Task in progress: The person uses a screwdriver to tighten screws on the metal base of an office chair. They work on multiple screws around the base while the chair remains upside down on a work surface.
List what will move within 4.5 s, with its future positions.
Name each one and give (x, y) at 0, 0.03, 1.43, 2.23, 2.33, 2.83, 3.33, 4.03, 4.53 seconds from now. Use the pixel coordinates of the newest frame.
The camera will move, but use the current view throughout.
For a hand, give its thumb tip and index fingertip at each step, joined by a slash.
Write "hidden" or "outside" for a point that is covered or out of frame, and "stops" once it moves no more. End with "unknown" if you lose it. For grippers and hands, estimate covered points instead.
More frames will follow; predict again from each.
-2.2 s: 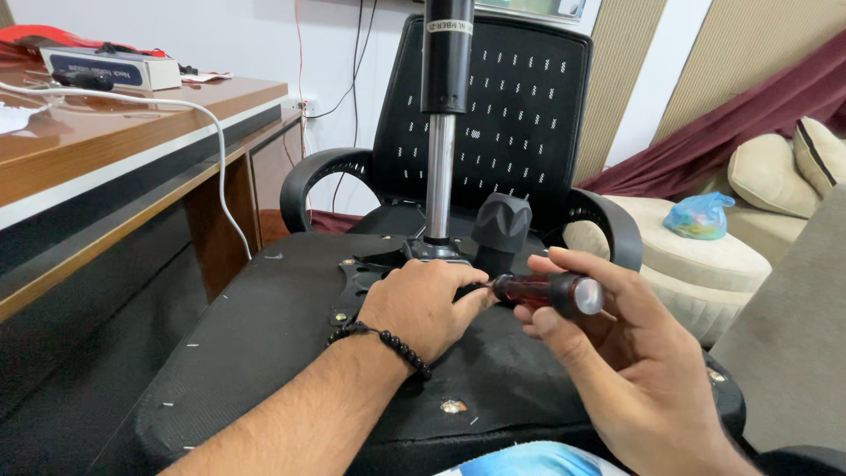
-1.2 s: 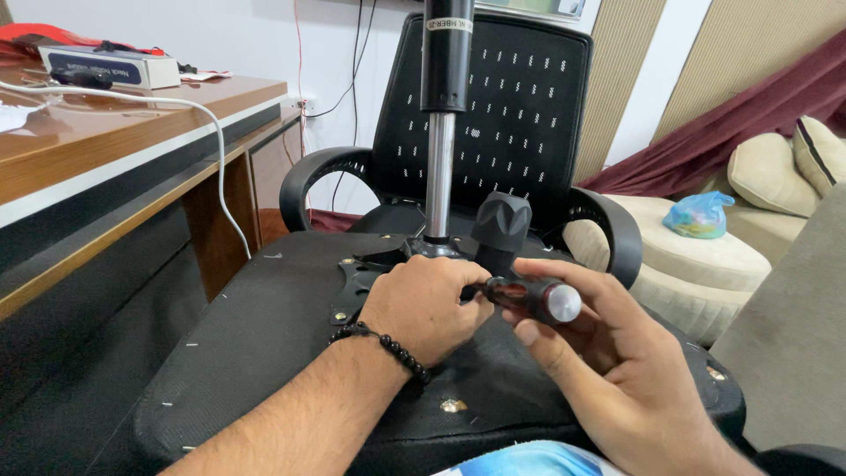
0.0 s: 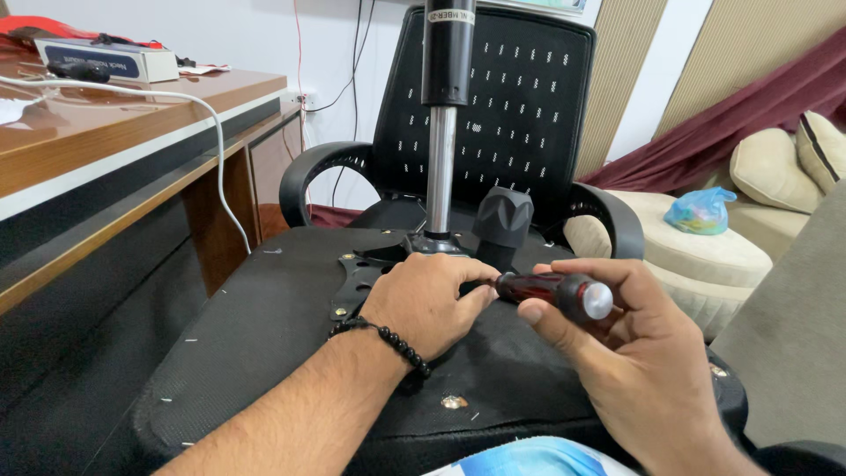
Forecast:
red and black screwdriver: (537, 290) (537, 293) (532, 297) (545, 290) (536, 285) (528, 293) (527, 304) (522, 308) (517, 310)
right hand: (538, 317)/(555, 275) (537, 316)/(558, 277) (527, 330)/(526, 283) (548, 321)/(564, 263) (553, 326)/(560, 264) (541, 335)/(542, 274) (531, 345)/(529, 284) (525, 347)/(543, 294) (526, 354)/(529, 296)

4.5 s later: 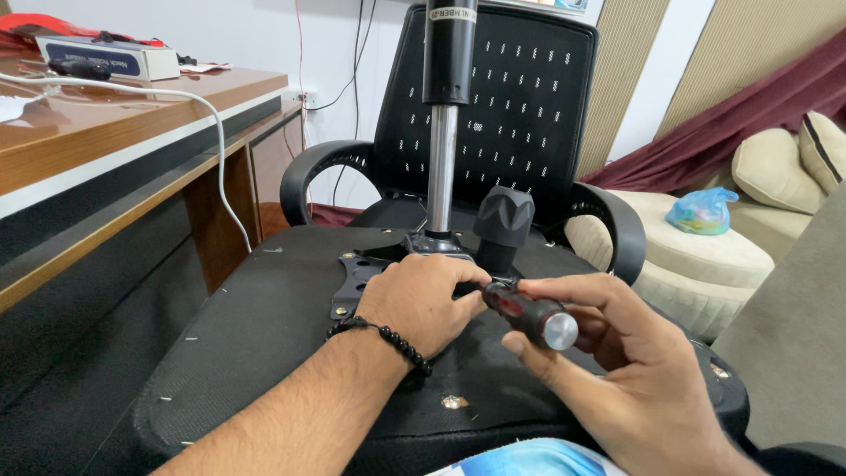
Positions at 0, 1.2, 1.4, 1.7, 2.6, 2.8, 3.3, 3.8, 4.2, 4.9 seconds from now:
red and black screwdriver: (516, 309) (533, 306) (526, 304) (538, 300) (516, 305) (518, 299) (515, 291) (514, 310) (522, 304) (534, 306)
right hand: (524, 354)/(528, 295) (527, 330)/(546, 287) (535, 346)/(530, 289) (541, 324)/(565, 285) (511, 346)/(513, 287) (513, 337)/(515, 277) (534, 341)/(532, 273) (513, 343)/(537, 295) (518, 339)/(523, 278) (521, 326)/(539, 289)

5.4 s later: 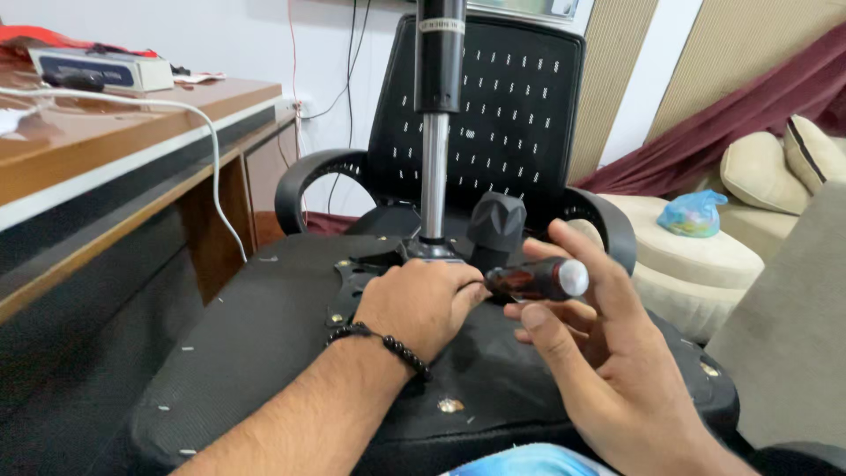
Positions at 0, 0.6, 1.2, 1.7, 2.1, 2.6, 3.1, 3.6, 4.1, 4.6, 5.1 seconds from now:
red and black screwdriver: (521, 282) (514, 308) (515, 294) (518, 284) (527, 279) (535, 292) (533, 290) (525, 308) (516, 313) (575, 266) (550, 239)
left hand: (485, 288)/(483, 286) (482, 300)/(484, 295) (479, 298)/(487, 290) (486, 292)/(482, 285) (485, 290)/(487, 288) (484, 294)/(488, 286) (486, 294)/(489, 290) (487, 300)/(492, 294) (481, 302)/(491, 295) (450, 258)/(451, 238) (464, 263)/(432, 244)
right hand: (541, 318)/(558, 233) (508, 351)/(504, 286) (504, 317)/(528, 273) (509, 299)/(535, 267) (515, 285)/(540, 254) (517, 298)/(547, 271) (523, 298)/(560, 274) (510, 331)/(542, 299) (498, 335)/(530, 298) (553, 246)/(535, 260) (551, 204)/(518, 194)

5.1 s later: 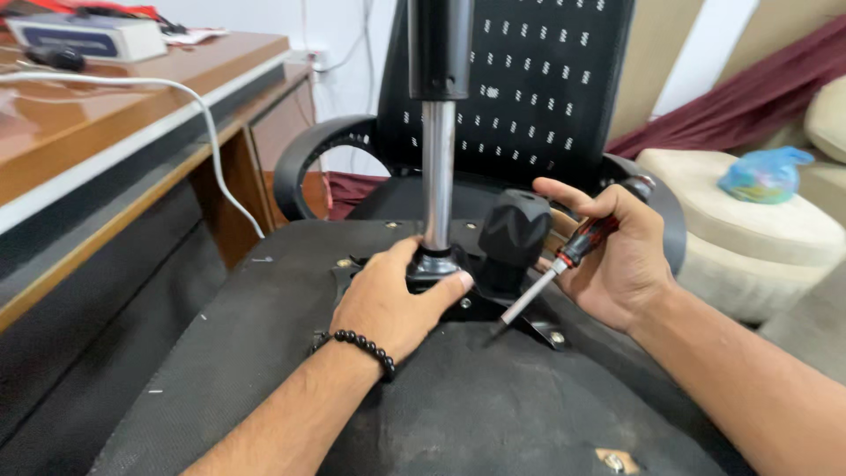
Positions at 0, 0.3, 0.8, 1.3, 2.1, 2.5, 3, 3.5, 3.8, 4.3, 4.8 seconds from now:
red and black screwdriver: (576, 249) (549, 245) (543, 242) (527, 261) (532, 248) (540, 254) (552, 273) (557, 299) (541, 300) (481, 374) (507, 380)
left hand: (463, 281)/(429, 250) (470, 286)/(445, 252) (467, 285)/(437, 254) (458, 288)/(417, 250) (460, 280)/(419, 235) (467, 284)/(426, 247) (442, 307)/(402, 234) (421, 308)/(388, 237) (418, 306)/(376, 235) (392, 322)/(379, 286) (379, 332)/(383, 305)
right hand: (580, 204)/(537, 187) (547, 197)/(499, 186) (538, 189)/(494, 186) (527, 199)/(503, 200) (533, 184)/(501, 201) (538, 185)/(509, 205) (574, 212)/(527, 228) (611, 234)/(561, 283) (579, 244)/(540, 295) (484, 430)/(462, 366) (529, 429)/(488, 368)

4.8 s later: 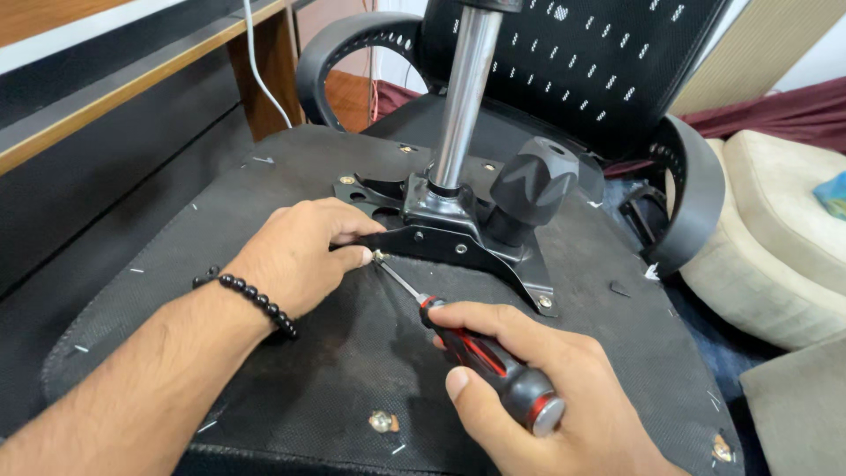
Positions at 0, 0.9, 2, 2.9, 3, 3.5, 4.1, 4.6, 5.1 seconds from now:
red and black screwdriver: (460, 338) (394, 359) (426, 346) (425, 347) (421, 344) (424, 346) (431, 340) (432, 390) (404, 344)
left hand: (365, 256)/(376, 232) (367, 250)/(381, 234) (371, 245)/(382, 236) (377, 241)/(381, 230) (374, 240)/(381, 227) (373, 249)/(387, 232) (382, 243)/(380, 223) stops
right hand: (464, 388)/(447, 322) (372, 409)/(417, 342) (440, 358)/(394, 378) (404, 362)/(439, 376) (403, 353)/(437, 379) (417, 382)/(432, 370) (434, 338)/(438, 400) (420, 364)/(427, 399) (398, 365)/(421, 384)

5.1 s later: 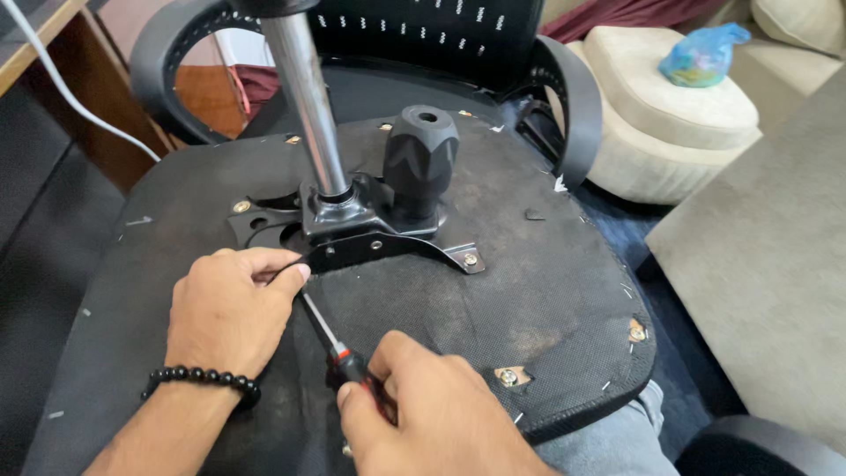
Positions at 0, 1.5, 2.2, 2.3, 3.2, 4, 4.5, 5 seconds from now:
red and black screwdriver: (354, 370) (384, 369) (372, 363) (398, 378) (402, 362) (398, 374) (401, 370) (409, 369)
left hand: (301, 270)/(294, 261) (294, 280)/(294, 276) (286, 285)/(295, 269) (285, 280)/(292, 268) (285, 281)/(289, 268) (289, 286)/(298, 268) (301, 276)/(292, 276) (303, 274)/(297, 275)
right hand: (355, 395)/(386, 399) (403, 347)/(390, 408) (368, 367)/(396, 388) (404, 337)/(394, 375) (391, 388)/(426, 394) (406, 412)/(407, 404) (426, 357)/(385, 383) (414, 389)/(428, 410)

